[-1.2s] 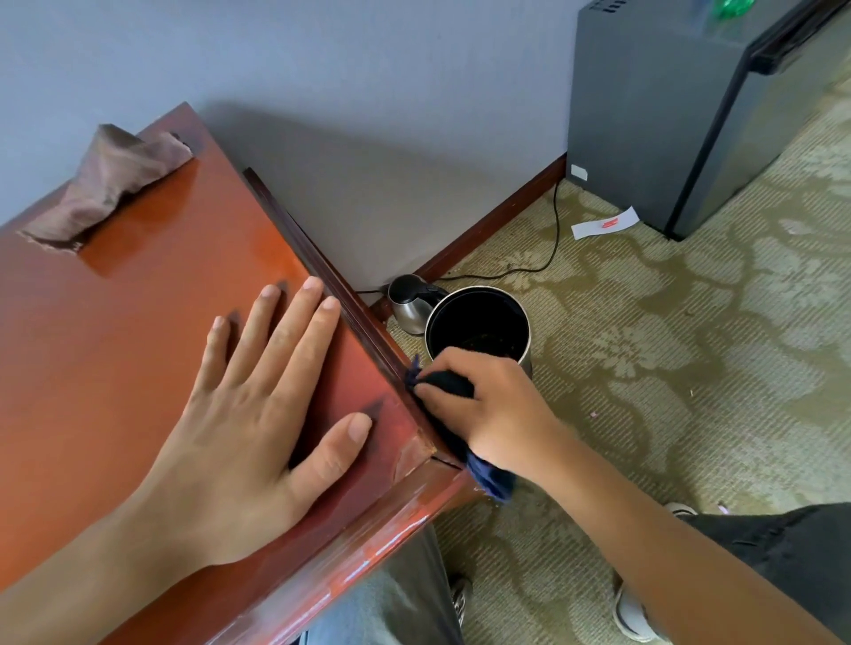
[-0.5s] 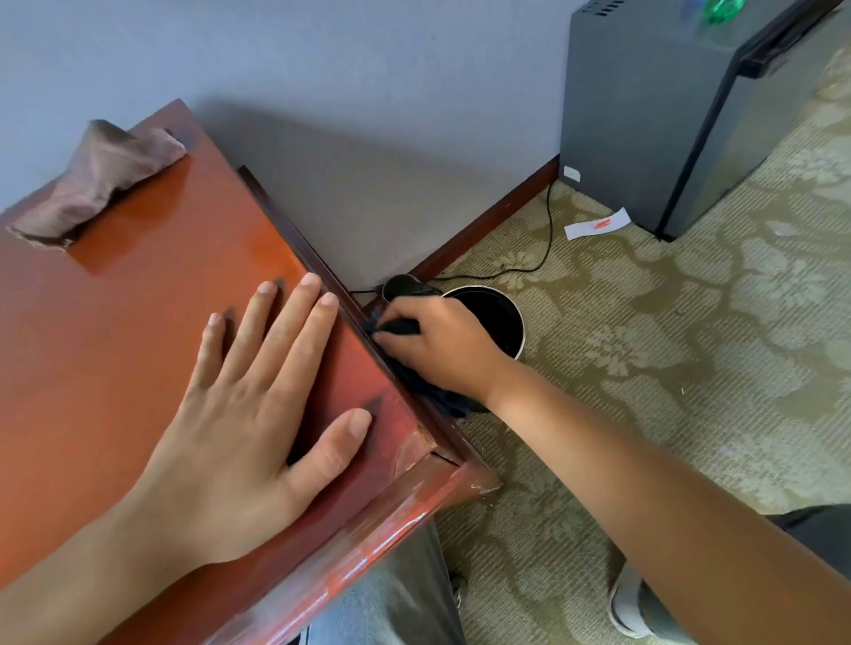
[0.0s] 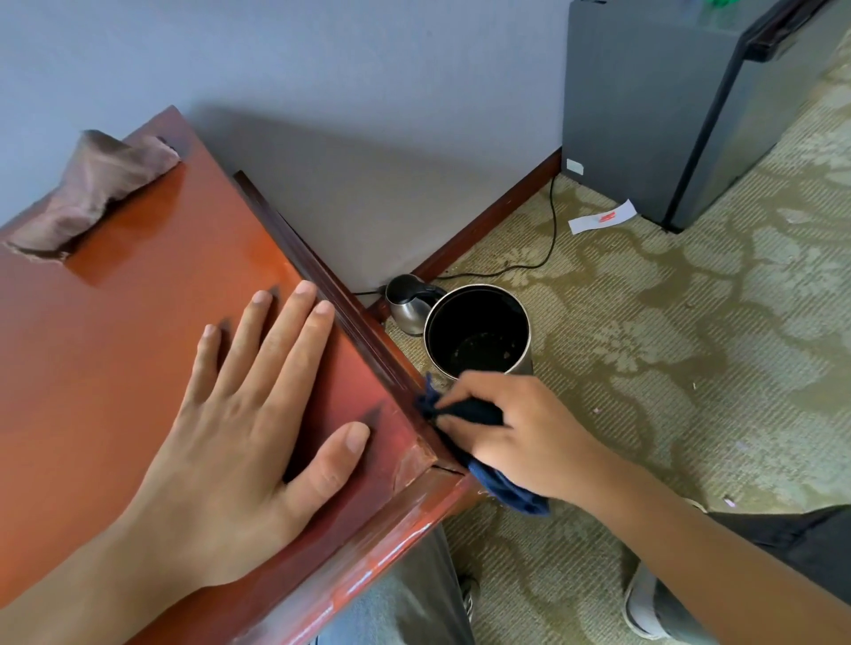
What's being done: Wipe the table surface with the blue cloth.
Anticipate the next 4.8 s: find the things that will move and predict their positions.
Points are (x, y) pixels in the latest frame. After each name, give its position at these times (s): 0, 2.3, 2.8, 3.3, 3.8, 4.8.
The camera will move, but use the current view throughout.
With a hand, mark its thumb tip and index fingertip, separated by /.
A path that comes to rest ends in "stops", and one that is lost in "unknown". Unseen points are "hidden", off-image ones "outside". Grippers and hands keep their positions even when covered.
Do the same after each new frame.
blue cloth: (475, 432) (360, 302) (374, 305) (375, 302) (365, 291) (304, 237)
right hand: (439, 421)/(440, 421) (337, 301)/(327, 280) (352, 303)/(350, 298) (343, 298)/(342, 299) (338, 284)/(343, 294) (291, 244)/(284, 224)

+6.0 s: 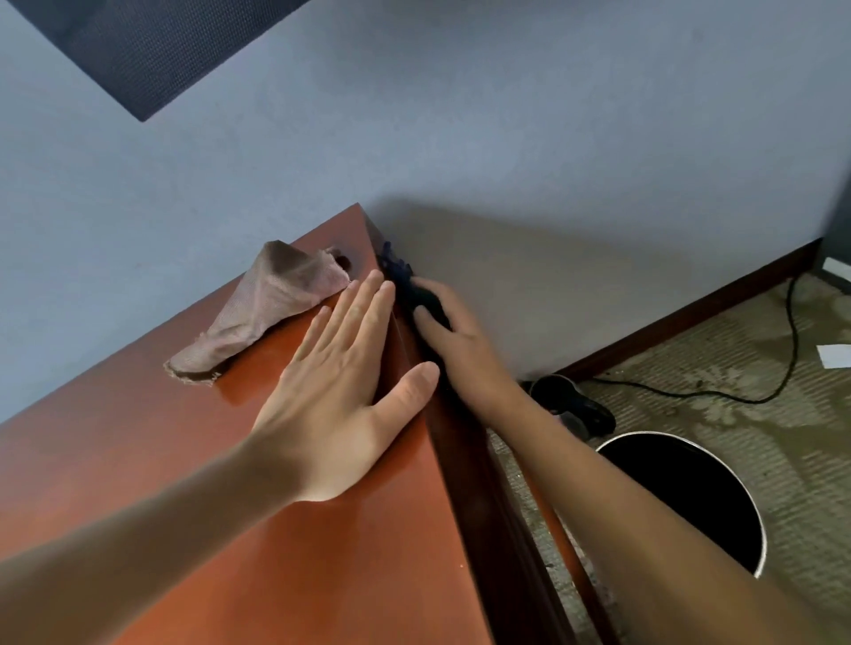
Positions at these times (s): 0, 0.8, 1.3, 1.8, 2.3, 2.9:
blue cloth: (415, 295) (396, 249) (408, 291) (403, 285) (453, 414) (469, 435)
left hand: (430, 362)/(392, 265) (418, 359)/(378, 264) (420, 356)/(382, 264) (420, 358)/(383, 266) (413, 353)/(387, 275) (420, 352)/(389, 283)
right hand: (413, 310)/(405, 286) (393, 268)/(385, 253) (417, 316)/(406, 281) (414, 299)/(403, 267) (472, 453)/(447, 408) (491, 448)/(473, 406)

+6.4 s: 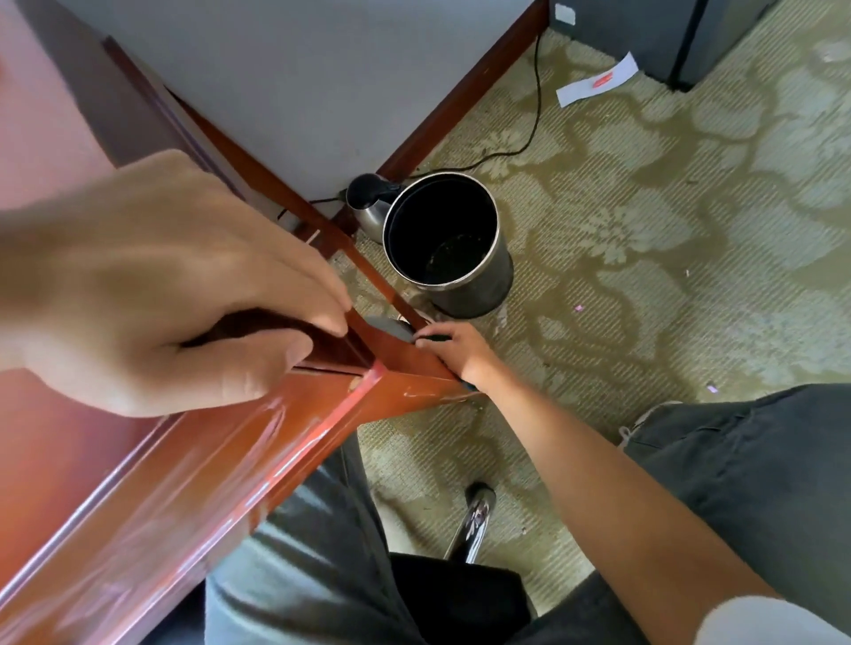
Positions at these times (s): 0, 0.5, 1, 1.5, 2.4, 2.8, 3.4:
blue cloth: (439, 340) (406, 318) (374, 323) (210, 141) (123, 41) (199, 146) (372, 337)
right hand: (413, 341)/(406, 343) (393, 316)/(393, 332) (363, 313)/(341, 301) (172, 107)/(168, 104) (131, 49)/(132, 68) (187, 152)/(170, 129) (356, 304)/(322, 286)

